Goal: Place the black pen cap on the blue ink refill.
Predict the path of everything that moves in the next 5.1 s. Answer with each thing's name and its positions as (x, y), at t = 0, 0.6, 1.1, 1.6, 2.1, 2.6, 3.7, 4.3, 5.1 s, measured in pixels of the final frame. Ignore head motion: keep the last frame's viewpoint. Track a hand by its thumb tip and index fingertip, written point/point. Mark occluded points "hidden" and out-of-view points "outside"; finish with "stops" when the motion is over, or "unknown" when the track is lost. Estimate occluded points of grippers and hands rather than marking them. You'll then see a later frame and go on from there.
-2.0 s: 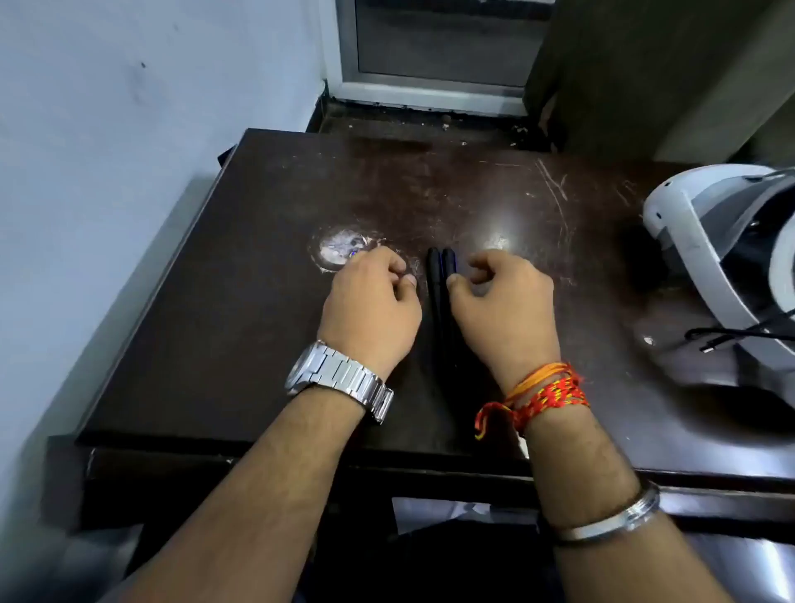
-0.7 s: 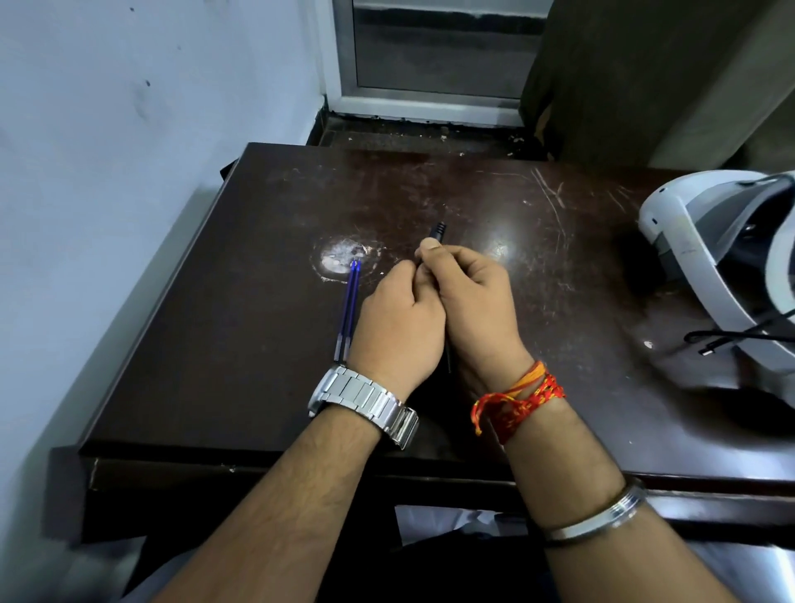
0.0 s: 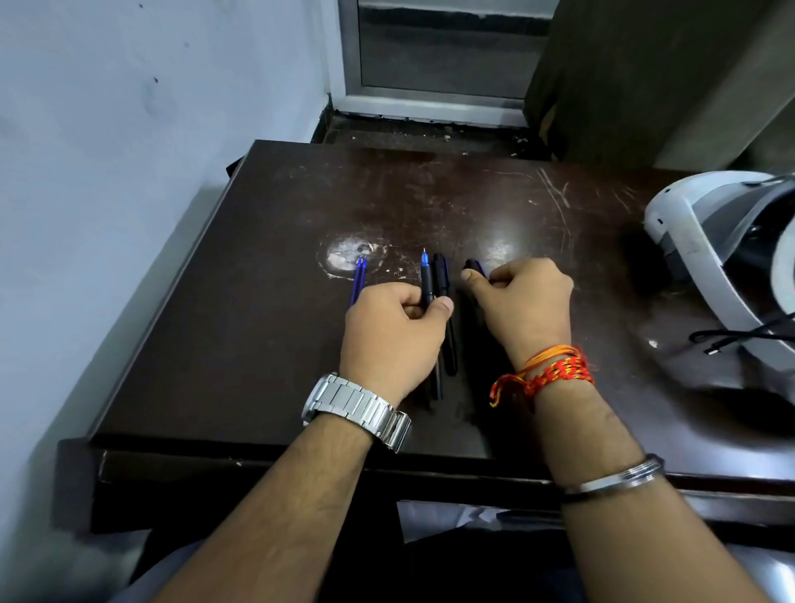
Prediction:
black pen barrel: (431, 326) (436, 297) (426, 293) (427, 286) stops
blue-tipped pen grip section: (425, 271) (439, 246) (429, 243) stops
left hand: (447, 291)/(442, 310) (437, 287)/(435, 295) (430, 282)/(422, 300) (434, 279)/(433, 279) (435, 279)/(432, 284) (429, 279)/(427, 292) (433, 277)/(428, 283) stops
right hand: (468, 261)/(484, 280) (426, 249)/(423, 280) (421, 250)/(434, 243) (430, 254)/(433, 235) (424, 251)/(436, 233) (416, 252)/(435, 233) (426, 251)/(433, 233) stops

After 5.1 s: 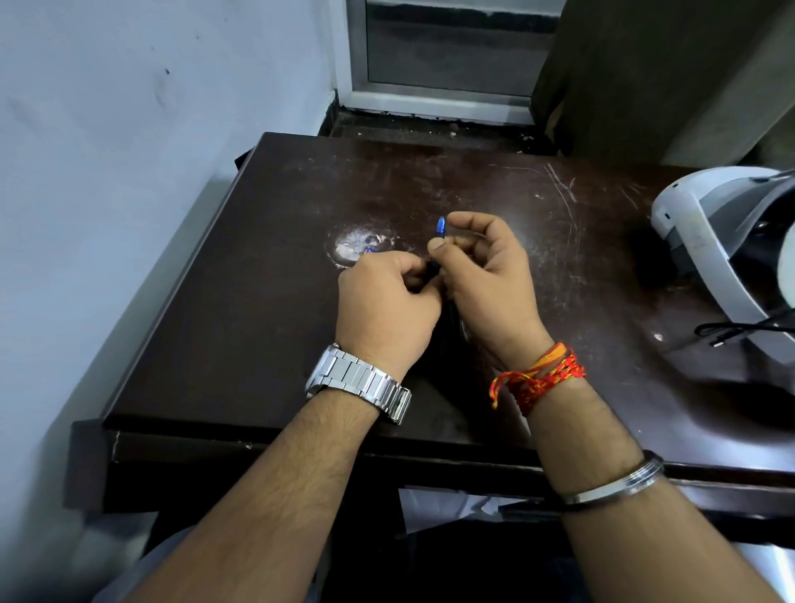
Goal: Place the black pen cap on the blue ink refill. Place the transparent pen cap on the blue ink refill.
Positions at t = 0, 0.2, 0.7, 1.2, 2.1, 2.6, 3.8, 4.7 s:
black pen barrel: (432, 275) (429, 279) (430, 277) (444, 284) (433, 291) (434, 289) (420, 291) (424, 292)
blue-tipped pen grip section: (440, 233) (441, 233) (442, 235) (483, 201) (492, 265) (492, 273) stops
blue ink refill: hidden hidden hidden (458, 256) (439, 264) (438, 262) (487, 262) (463, 302)
left hand: (444, 270)/(441, 268) (445, 272)/(440, 271) (445, 272)/(438, 275) (453, 283)/(447, 281) (448, 287)/(436, 290) (450, 285)/(437, 288) (436, 286)/(425, 283) (442, 288)/(427, 284)
right hand: (433, 243)/(445, 220) (429, 238)/(448, 220) (428, 243)/(451, 222) (475, 215)/(498, 203) (504, 262)/(494, 261) (504, 239)/(505, 256) (490, 234)/(481, 228) (464, 273)/(460, 274)

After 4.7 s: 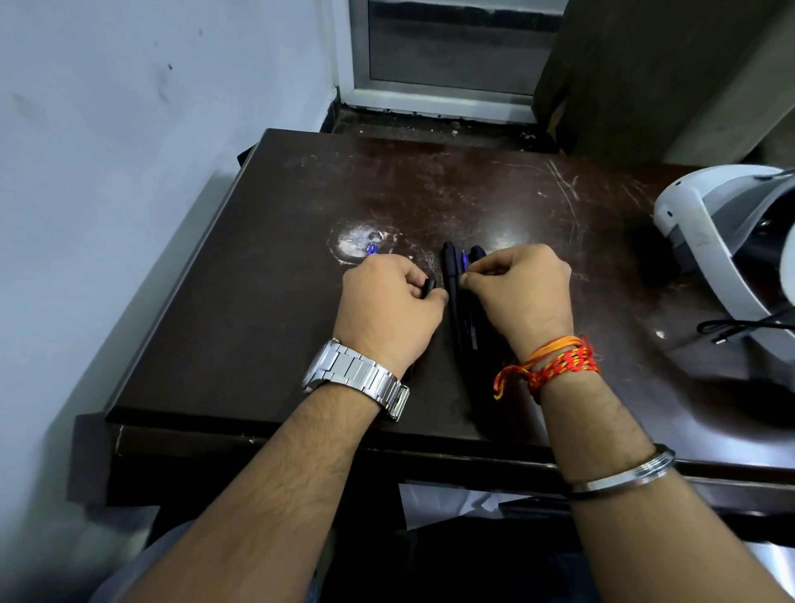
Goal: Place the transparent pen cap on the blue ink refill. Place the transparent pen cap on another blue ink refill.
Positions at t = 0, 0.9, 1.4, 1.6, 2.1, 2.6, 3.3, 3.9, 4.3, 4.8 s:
black pen barrel: (427, 288) (420, 289) (422, 289) (433, 295) (420, 287) (422, 288) (423, 289) (415, 290) (359, 265) (340, 268)
blue-tipped pen grip section: (495, 270) (495, 270) (495, 270) (495, 270) (495, 270) (495, 270) (522, 266) (496, 268) hidden hidden
black pen barrel: (455, 308) (454, 306) (468, 259) (476, 231) (479, 290) (478, 313) stops
black pen cap: (448, 261) (449, 260) (474, 204) (502, 161) (475, 243) (468, 258) stops
left hand: (445, 284)/(430, 281) (436, 287)/(423, 282) (438, 286)/(429, 282) (445, 295)/(440, 294) (436, 278)/(429, 284) (439, 279)/(430, 283) (439, 281)/(431, 288) (428, 283)/(422, 293) (377, 280)/(367, 287) (342, 290)/(332, 294)
right hand: (467, 269)/(463, 271) (449, 279)/(465, 295) (470, 243)/(473, 278) (481, 208)/(470, 238) (473, 265)/(481, 287) (467, 273)/(496, 291) (528, 270)/(519, 263) (499, 270)/(506, 283) (487, 258)/(496, 269) (465, 260)/(479, 273)

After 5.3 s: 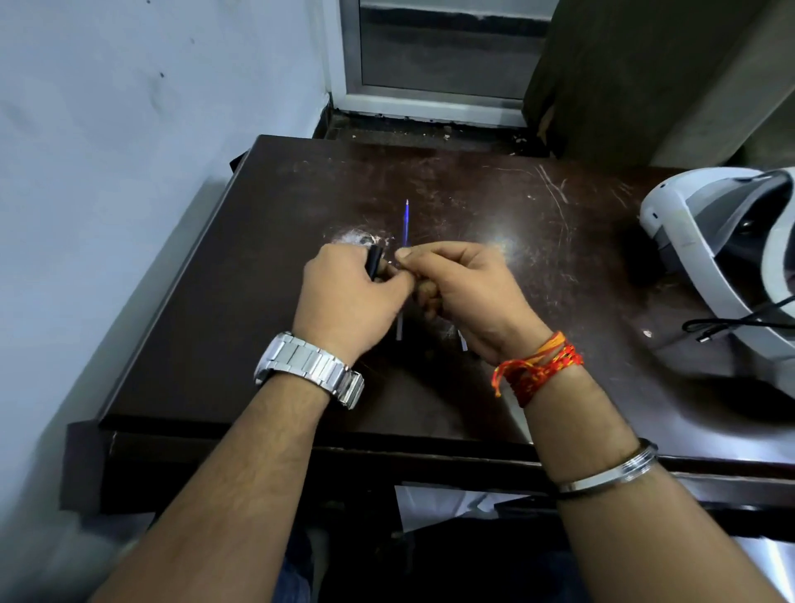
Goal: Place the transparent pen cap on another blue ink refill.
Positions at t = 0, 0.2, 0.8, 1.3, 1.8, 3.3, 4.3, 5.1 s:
black pen barrel: (373, 262) (388, 268) (412, 282) (398, 270) (413, 271) (422, 269) stops
blue-tipped pen grip section: hidden hidden hidden hidden (504, 264) (434, 228) stops
blue ink refill: (404, 267) (440, 225) (448, 215) (411, 233) (421, 235) hidden hidden hidden
left hand: (406, 266)/(387, 292) (414, 266)/(403, 291) (423, 274)/(411, 308) (417, 258)/(413, 286) (429, 274)/(434, 274) (432, 277)/(432, 266) stops
right hand: (399, 253)/(399, 271) (433, 236)/(430, 242) (438, 217)/(435, 231) (494, 254)/(486, 271) (498, 269)/(506, 280) (427, 233)/(464, 248) (418, 242)/(426, 234) (415, 235)/(436, 253)

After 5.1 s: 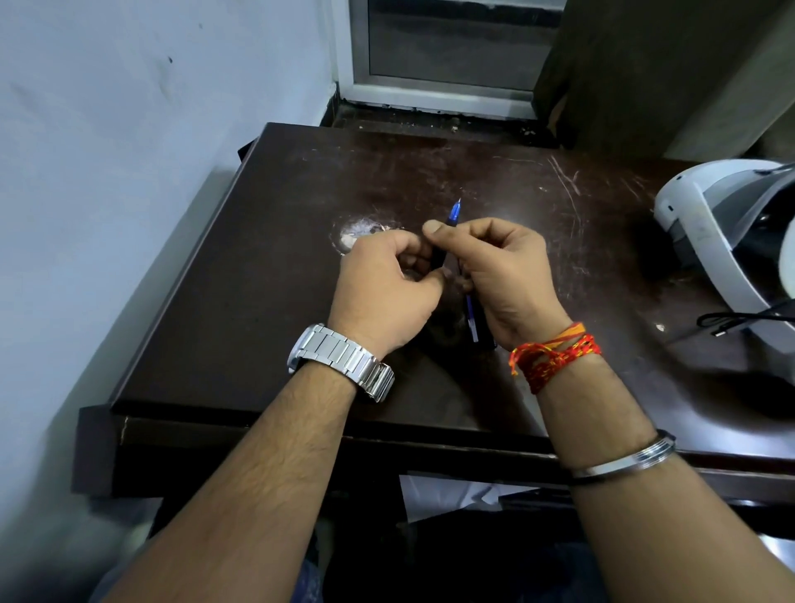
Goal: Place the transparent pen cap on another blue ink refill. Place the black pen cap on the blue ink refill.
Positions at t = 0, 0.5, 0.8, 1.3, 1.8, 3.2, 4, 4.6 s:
black pen barrel: (436, 262) (436, 264) (432, 264) (430, 269) (437, 276) (365, 258) (363, 263) (362, 270)
black pen cap: (486, 258) (486, 258) (486, 258) (493, 259) (505, 204) (375, 234) (369, 243) (370, 239)
blue-tipped pen grip section: (452, 219) (454, 222) (445, 223) (442, 228) (449, 237) hidden hidden hidden
black pen barrel: (483, 326) (483, 326) (483, 326) (483, 326) (483, 326) hidden (483, 321) (489, 286)
left hand: (448, 268)/(441, 260) (448, 272)/(441, 264) (447, 270)/(438, 259) (444, 274)/(437, 266) (449, 282)/(439, 272) (376, 253)/(372, 250) (359, 260)/(353, 270) (402, 255)/(399, 268)
right hand: (428, 223)/(449, 242) (431, 229)/(445, 242) (489, 186)/(480, 234) (505, 255)/(509, 255) (503, 218)/(491, 227) (449, 221)/(464, 200) (475, 263)/(475, 274) (481, 270)/(495, 284)

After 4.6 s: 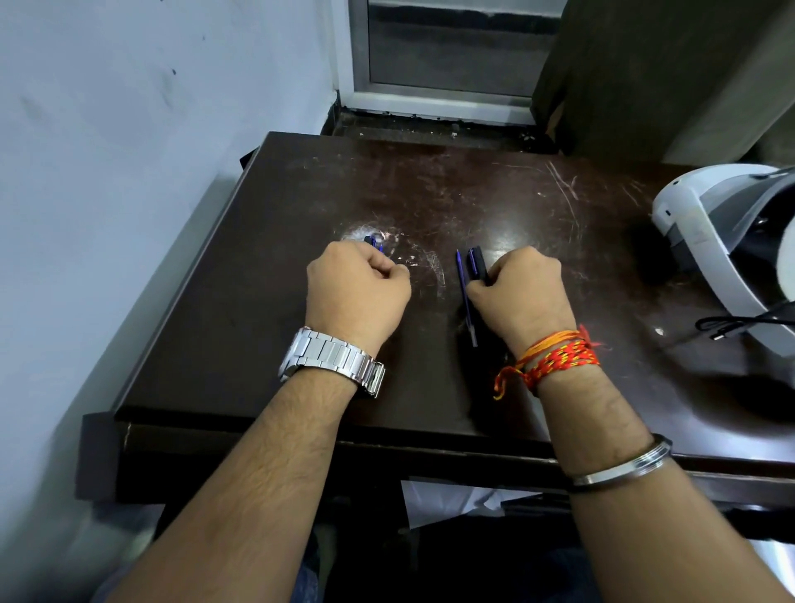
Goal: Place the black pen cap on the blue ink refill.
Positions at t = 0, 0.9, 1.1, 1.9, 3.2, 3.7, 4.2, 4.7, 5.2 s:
black pen barrel: (486, 292) (436, 248) (415, 318) (439, 315) (443, 298) (445, 297) (440, 297) (442, 299) (445, 307)
black pen cap: (476, 262) (453, 213) (507, 222) hidden hidden hidden hidden hidden (500, 281)
blue-tipped pen grip section: hidden hidden (422, 247) (444, 239) (437, 229) (443, 227) (443, 235) (446, 230) (526, 195)
left hand: (401, 262)/(398, 275) (458, 235)/(469, 254) (426, 275)/(443, 278) (450, 283)/(439, 269) (443, 266)/(418, 228) (448, 269)/(427, 232) (448, 272)/(428, 235) (450, 271)/(429, 235) (460, 285)/(454, 273)
right hand: (480, 275)/(494, 289) (444, 208)/(440, 232) (503, 200)/(499, 232) (418, 240)/(438, 273) (431, 235)/(447, 215) (437, 227)/(448, 217) (445, 225)/(451, 217) (445, 232)/(454, 219) (524, 193)/(542, 194)

